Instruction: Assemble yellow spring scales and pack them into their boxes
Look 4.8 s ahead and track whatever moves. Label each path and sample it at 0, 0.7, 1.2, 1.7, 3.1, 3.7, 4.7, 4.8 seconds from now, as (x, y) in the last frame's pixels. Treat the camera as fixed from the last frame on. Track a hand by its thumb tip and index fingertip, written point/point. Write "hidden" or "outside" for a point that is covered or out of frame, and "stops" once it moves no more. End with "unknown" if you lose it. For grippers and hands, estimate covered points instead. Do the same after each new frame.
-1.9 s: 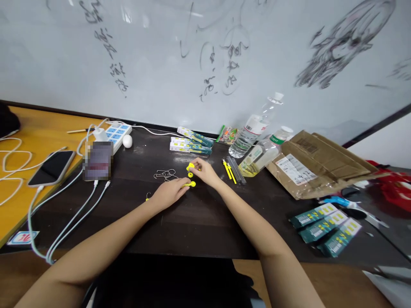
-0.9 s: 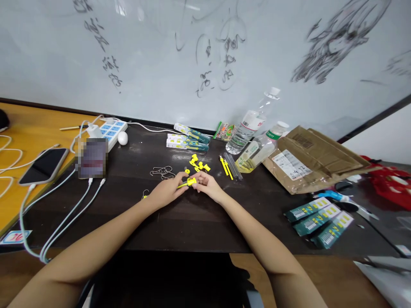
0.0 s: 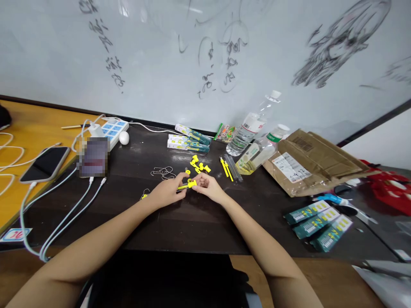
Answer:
clear spring scale tube with yellow strip: (182, 187) (181, 189) (180, 188) (179, 188) (186, 176) (188, 174) (185, 174) (184, 174)
yellow scale end cap: (192, 184) (190, 186) (188, 186) (188, 185) (207, 171) (206, 174) (203, 173) (202, 173)
left hand: (184, 190)/(188, 177) (187, 191)/(190, 180) (184, 192)/(190, 179) (184, 188)/(188, 175) (179, 185)/(176, 181) (182, 178)/(181, 178) (168, 162)/(174, 172) (168, 162)/(173, 172)
right hand: (192, 188)/(194, 183) (190, 190)/(192, 185) (192, 188)/(193, 184) (189, 190)/(191, 184) (202, 174)/(204, 171) (210, 171)/(200, 167) (208, 169)/(207, 172) (207, 169)/(206, 173)

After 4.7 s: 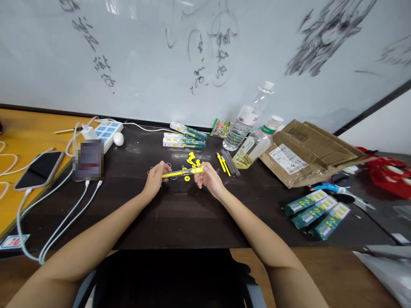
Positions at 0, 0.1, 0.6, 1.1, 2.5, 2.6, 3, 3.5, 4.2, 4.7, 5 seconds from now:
clear spring scale tube with yellow strip: (180, 173) (179, 173) (184, 174) (183, 173) (179, 171) (179, 171) (173, 164) (178, 171) (174, 166) (176, 168) (177, 169)
yellow scale end cap: (198, 170) (197, 171) (199, 171) (198, 169) (196, 167) (196, 168) (190, 156) (195, 166) (191, 160) (193, 162) (194, 163)
left hand: (163, 162)/(169, 172) (163, 162)/(168, 171) (174, 170)/(174, 177) (172, 170)/(173, 175) (167, 164)/(167, 174) (166, 164)/(166, 174) (160, 161)/(161, 168) (165, 164)/(165, 173) stops
right hand: (203, 166)/(203, 169) (202, 167)/(202, 170) (203, 166)/(200, 167) (203, 166)/(204, 171) (192, 179)/(191, 177) (190, 183)/(186, 177) (203, 171)/(200, 165) (208, 170)/(206, 169) (211, 170)/(210, 168) (200, 172)/(198, 167) (189, 180)/(185, 174)

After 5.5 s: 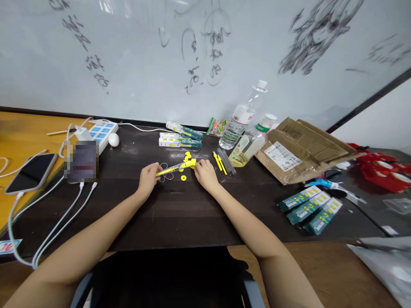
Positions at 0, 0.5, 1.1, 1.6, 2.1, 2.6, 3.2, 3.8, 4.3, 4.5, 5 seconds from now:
yellow scale end cap: (190, 163) (190, 164) (191, 167) (191, 168) (192, 171) stops
small yellow adjusting nut: hidden (198, 162) (197, 165) (197, 167) (197, 171) stops
right hand: (196, 170)/(193, 167) (199, 163)/(199, 162) (198, 167)/(197, 164) (197, 167)/(196, 166) (197, 166)/(201, 173) (198, 165)/(199, 176) (197, 167)/(199, 167) (197, 169)/(200, 169) (198, 167)/(199, 170) (198, 168)/(199, 170) (197, 166)/(200, 174)

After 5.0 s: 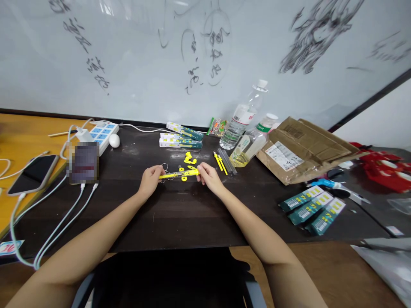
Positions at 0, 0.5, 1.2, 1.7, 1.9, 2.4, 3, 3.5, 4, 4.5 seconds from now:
left hand: (162, 168)/(164, 176) (162, 168)/(164, 177) (162, 168)/(164, 176) (162, 168)/(164, 176) (162, 168)/(164, 177) (163, 169)/(164, 177) (162, 168)/(165, 177) (163, 168)/(164, 177) (162, 167)/(164, 176) (172, 173)/(171, 179)
right hand: (198, 167)/(200, 175) (199, 168)/(201, 177) (198, 167)/(200, 179) (199, 167)/(200, 173) (198, 167)/(201, 174) (200, 167)/(200, 176) (200, 167)/(200, 177) (199, 167)/(201, 181) (197, 170)/(195, 170) (197, 168)/(197, 164)

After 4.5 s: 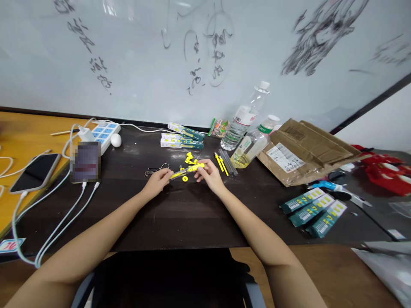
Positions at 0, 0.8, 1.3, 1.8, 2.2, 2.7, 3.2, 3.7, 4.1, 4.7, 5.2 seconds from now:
clear spring scale tube with yellow strip: (180, 173) (180, 178) (168, 174) (167, 172) (169, 171) (170, 172) (171, 173) (171, 174) (172, 173) (172, 173) (175, 176)
yellow scale end cap: (194, 168) (189, 169) (172, 164) (170, 165) (171, 164) (173, 167) (174, 168) (177, 164) (176, 166) (175, 167) (180, 169)
small yellow adjusting nut: (201, 166) (193, 166) (174, 160) (171, 158) (172, 159) (176, 159) (178, 161) (179, 161) (179, 162) (178, 163) (184, 166)
left hand: (173, 173)/(172, 179) (186, 189)/(183, 169) (171, 178)/(170, 162) (169, 175)/(168, 160) (169, 175)/(168, 160) (171, 177)/(171, 162) (172, 178)/(172, 163) (171, 179)/(171, 164) (172, 178)/(173, 164) (172, 178)/(173, 163) (177, 180)/(179, 164)
right hand: (198, 168)/(198, 164) (187, 175)/(186, 164) (174, 167)/(166, 158) (171, 161)/(173, 160) (172, 159)/(175, 160) (172, 160)/(178, 159) (172, 165)/(181, 160) (172, 168)/(180, 161) (175, 166)/(180, 163) (175, 165)/(183, 161) (181, 171)/(186, 167)

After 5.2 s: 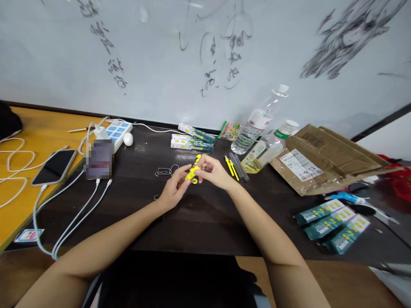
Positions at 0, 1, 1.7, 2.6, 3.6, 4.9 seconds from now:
clear spring scale tube with yellow strip: (187, 178) (195, 190) (195, 190) (194, 189) stops
yellow scale end cap: (193, 171) (205, 188) stops
small yellow adjusting nut: (197, 169) (209, 187) stops
left hand: (189, 183)/(191, 167) (197, 195)/(205, 185) stops
right hand: (195, 174)/(199, 169) (206, 190)/(210, 187) (206, 193)/(208, 188) (204, 193)/(207, 189) (207, 189)/(208, 190) (207, 191)/(207, 191)

